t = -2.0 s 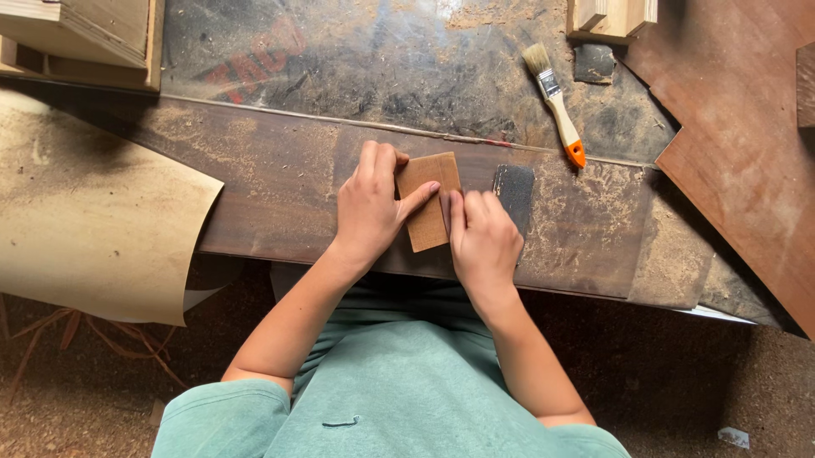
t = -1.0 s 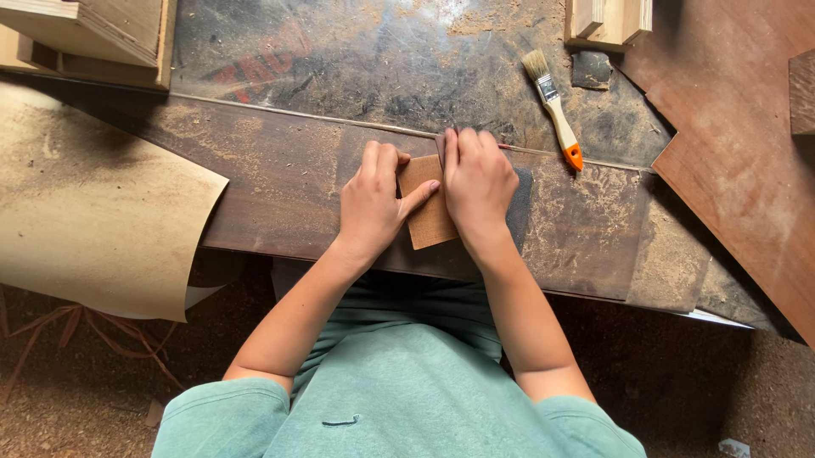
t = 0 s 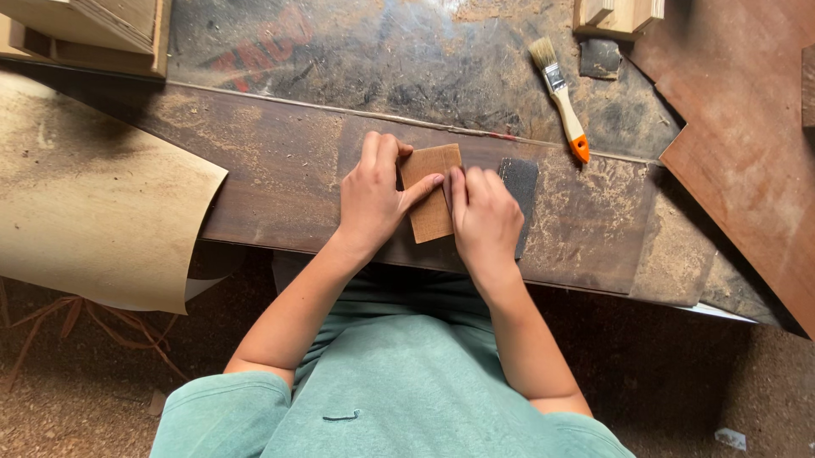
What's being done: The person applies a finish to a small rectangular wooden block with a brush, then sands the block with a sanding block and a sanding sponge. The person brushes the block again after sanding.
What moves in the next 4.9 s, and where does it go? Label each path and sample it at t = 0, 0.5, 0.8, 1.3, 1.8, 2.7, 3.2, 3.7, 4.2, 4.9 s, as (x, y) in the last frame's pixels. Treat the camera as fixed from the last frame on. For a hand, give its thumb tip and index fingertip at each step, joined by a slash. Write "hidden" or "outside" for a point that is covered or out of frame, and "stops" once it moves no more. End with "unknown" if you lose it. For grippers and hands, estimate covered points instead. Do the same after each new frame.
small rectangular wooden block: (430, 193) (430, 197) (431, 193) (432, 197) (428, 202) (427, 200) (430, 200) (443, 199) (439, 177) (432, 179)
folded maroon sandpaper with tan backing: (448, 190) (442, 134) (450, 205) (449, 140) (452, 158) (453, 165) (462, 124) (514, 189) (469, 212) (430, 120)
left hand: (441, 177)/(405, 154) (442, 179)/(404, 153) (441, 177)/(405, 154) (441, 179)/(404, 155) (439, 186)/(410, 159) (438, 185)/(409, 157) (438, 184)/(409, 153) (444, 252)/(449, 152) (444, 228)/(426, 123) (442, 233)/(419, 123)
right hand: (453, 171)/(466, 187) (448, 117)/(461, 133) (457, 189)/(468, 205) (456, 123)/(468, 139) (457, 141)/(471, 160) (460, 149)/(471, 166) (469, 110)/(478, 127) (536, 163)/(513, 191) (481, 200)/(479, 214) (432, 99)/(456, 118)

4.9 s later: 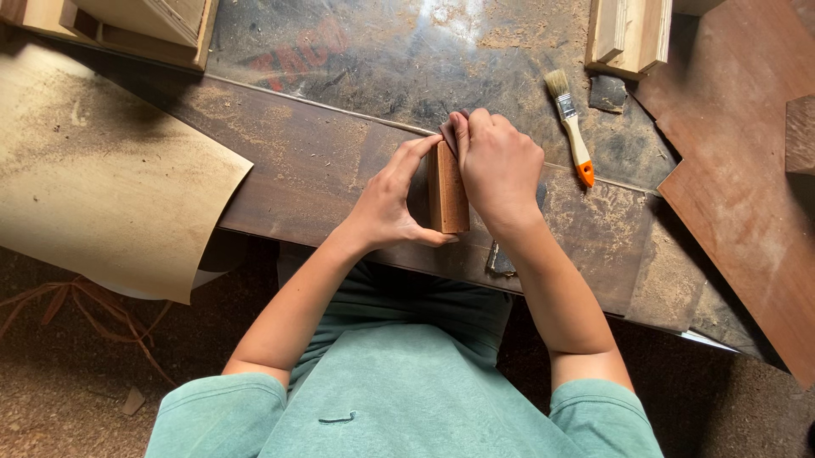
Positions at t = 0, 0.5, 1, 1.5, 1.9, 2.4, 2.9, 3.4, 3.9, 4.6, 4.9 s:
folded maroon sandpaper with tan backing: (450, 134) (450, 207) (448, 191) (439, 154) (441, 218) (442, 210) (441, 140) (433, 209) (430, 232) (433, 237) (442, 165)
right hand: (454, 114)/(473, 134) (456, 191)/(475, 208) (452, 181)/(474, 197) (440, 143)/(459, 155) (442, 208)/(469, 216) (442, 199)/(468, 209) (440, 125)/(467, 137) (435, 197)/(462, 206) (426, 226)/(455, 234) (430, 229)/(459, 239) (452, 152)/(465, 163)

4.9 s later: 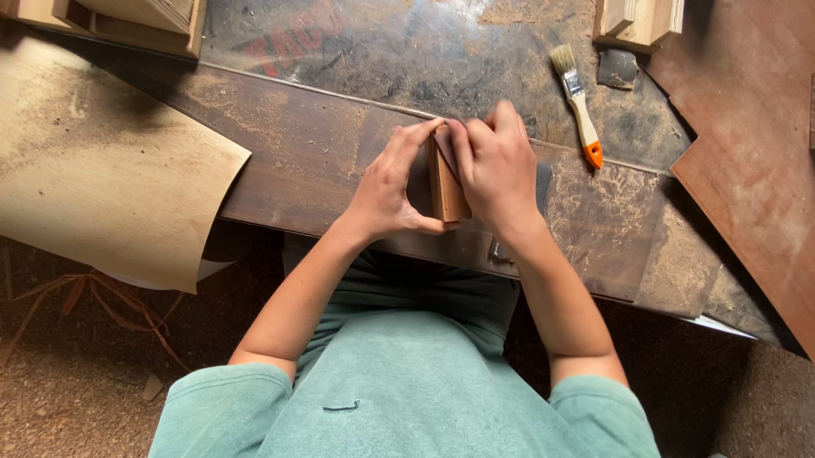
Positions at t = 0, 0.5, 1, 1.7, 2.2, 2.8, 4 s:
small rectangular wooden block: (446, 181) (449, 179) (450, 178) (453, 163) stops
folded maroon sandpaper with tan backing: (443, 144) (456, 175) (467, 202) (478, 184) (469, 213) (486, 211) (475, 209)
left hand: (452, 226)/(437, 118) (441, 230)/(442, 121) (439, 234)/(444, 125) (465, 198)/(467, 180) (463, 198)/(457, 208) (463, 204)/(460, 211) (452, 216)/(462, 171)
right hand: (453, 130)/(467, 142) (474, 144)/(464, 181) (476, 183)/(475, 204) (492, 189)/(490, 183) (507, 198)/(500, 199) (487, 223)/(499, 215) (490, 215)/(490, 208)

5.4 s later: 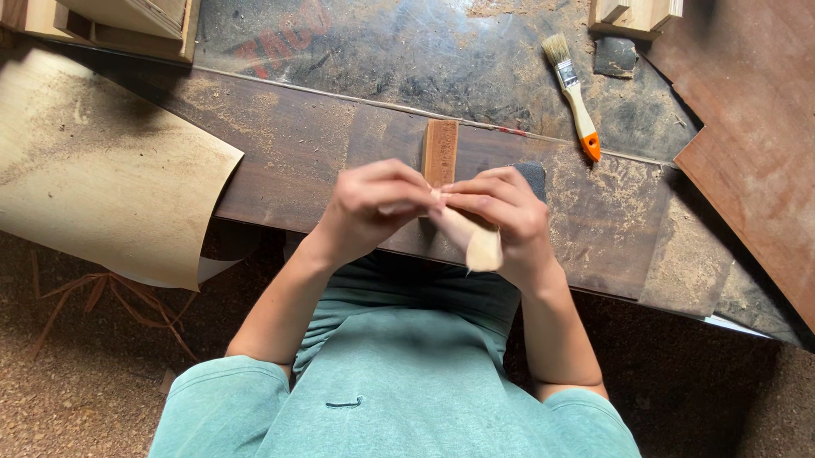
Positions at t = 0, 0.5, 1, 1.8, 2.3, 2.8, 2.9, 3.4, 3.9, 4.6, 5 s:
small rectangular wooden block: (439, 155) (439, 155) (439, 155) (433, 164) (451, 153) (447, 158) (455, 154) (446, 161) (456, 154) stops
folded maroon sandpaper with tan backing: (463, 234) (463, 218) (454, 206) (450, 166) (435, 186) (466, 160) (428, 193) (476, 152) (414, 192) (433, 164) (407, 192)
left hand: (430, 210)/(437, 198) (431, 231)/(442, 221) (447, 245)/(454, 206) (407, 212)/(445, 137) (429, 196)/(435, 142) (432, 192)/(437, 139) (431, 189)/(438, 137) (433, 192)/(436, 142) (432, 188)/(438, 140) (435, 190)/(435, 147) (433, 179)/(438, 140)
right hand: (447, 221)/(445, 193) (472, 240)/(468, 200) (465, 225)/(458, 192) (471, 188)/(453, 157) (471, 193)/(448, 158) (477, 184)/(462, 152) (458, 200)/(438, 170) (486, 171)/(475, 138) (444, 205)/(426, 172) (464, 185)/(437, 144) (449, 211)/(424, 170)

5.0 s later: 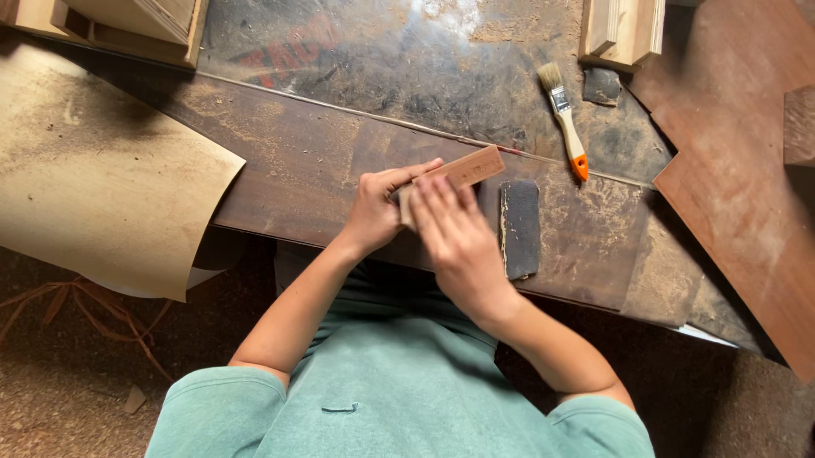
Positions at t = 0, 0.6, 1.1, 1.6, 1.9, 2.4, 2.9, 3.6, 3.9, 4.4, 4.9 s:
small rectangular wooden block: (460, 172) (448, 177) (460, 173) (454, 172) (459, 172) (451, 176) (456, 170) (445, 179) (449, 176) (457, 177) (441, 187)
folded maroon sandpaper with tan backing: (410, 206) (475, 164) (415, 213) (455, 185) (434, 203) (479, 168) (436, 178) (469, 167) (485, 161) (424, 209) (470, 173)
left hand: (433, 195)/(439, 157) (434, 206)/(437, 159) (428, 196)/(441, 156) (434, 208)/(438, 161) (428, 206)/(439, 160) (435, 204)/(436, 161) (435, 204)/(433, 161) (434, 208)/(437, 162) (434, 207)/(435, 163) (432, 210)/(436, 165) (431, 215)/(435, 169)
right hand: (450, 225)/(428, 185) (491, 194)/(478, 153) (449, 223)/(427, 192) (482, 202)/(466, 165) (473, 212)/(449, 177) (485, 189)/(476, 153) (461, 196)/(439, 161) (474, 202)/(462, 161) (496, 196)/(484, 152) (456, 221)/(438, 185) (482, 203)/(470, 160)

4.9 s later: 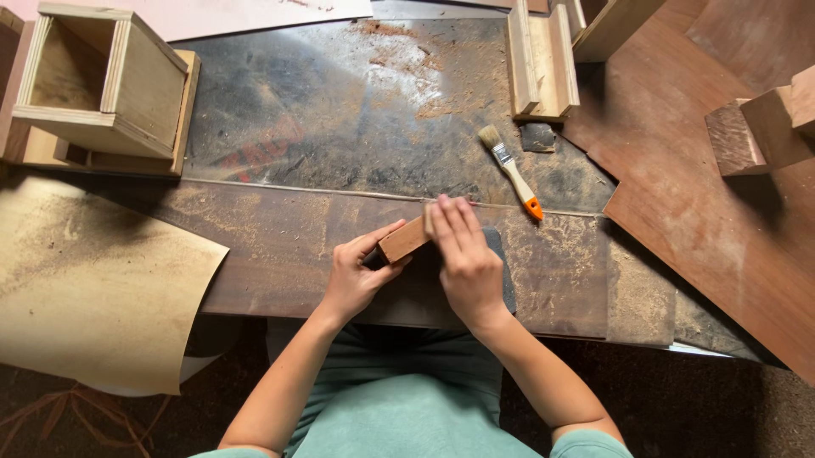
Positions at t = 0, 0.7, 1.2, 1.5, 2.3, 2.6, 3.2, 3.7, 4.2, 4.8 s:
small rectangular wooden block: (410, 237) (417, 237) (438, 238) (440, 237) (416, 246) (441, 234) (437, 234) (424, 227) (414, 224) (419, 220)
folded maroon sandpaper with tan backing: (432, 221) (446, 219) (407, 255) (398, 263) (433, 236) (409, 257) (391, 271) (470, 247) (439, 223) (407, 255)
left hand: (404, 264)/(401, 222) (408, 262)/(406, 222) (409, 262)/(417, 226) (416, 265)/(419, 226) (417, 266)/(415, 227) (418, 263)/(419, 223) (410, 253)/(417, 221) (409, 241)/(395, 209) (414, 272)/(382, 196) (413, 263)/(383, 201)
right hand: (448, 246)/(428, 210) (455, 248)/(445, 211) (435, 275)/(423, 240) (428, 281)/(411, 246) (451, 264)/(434, 225) (445, 271)/(426, 237) (421, 284)/(401, 250) (484, 264)/(472, 226) (449, 256)/(443, 213) (430, 270)/(411, 238)

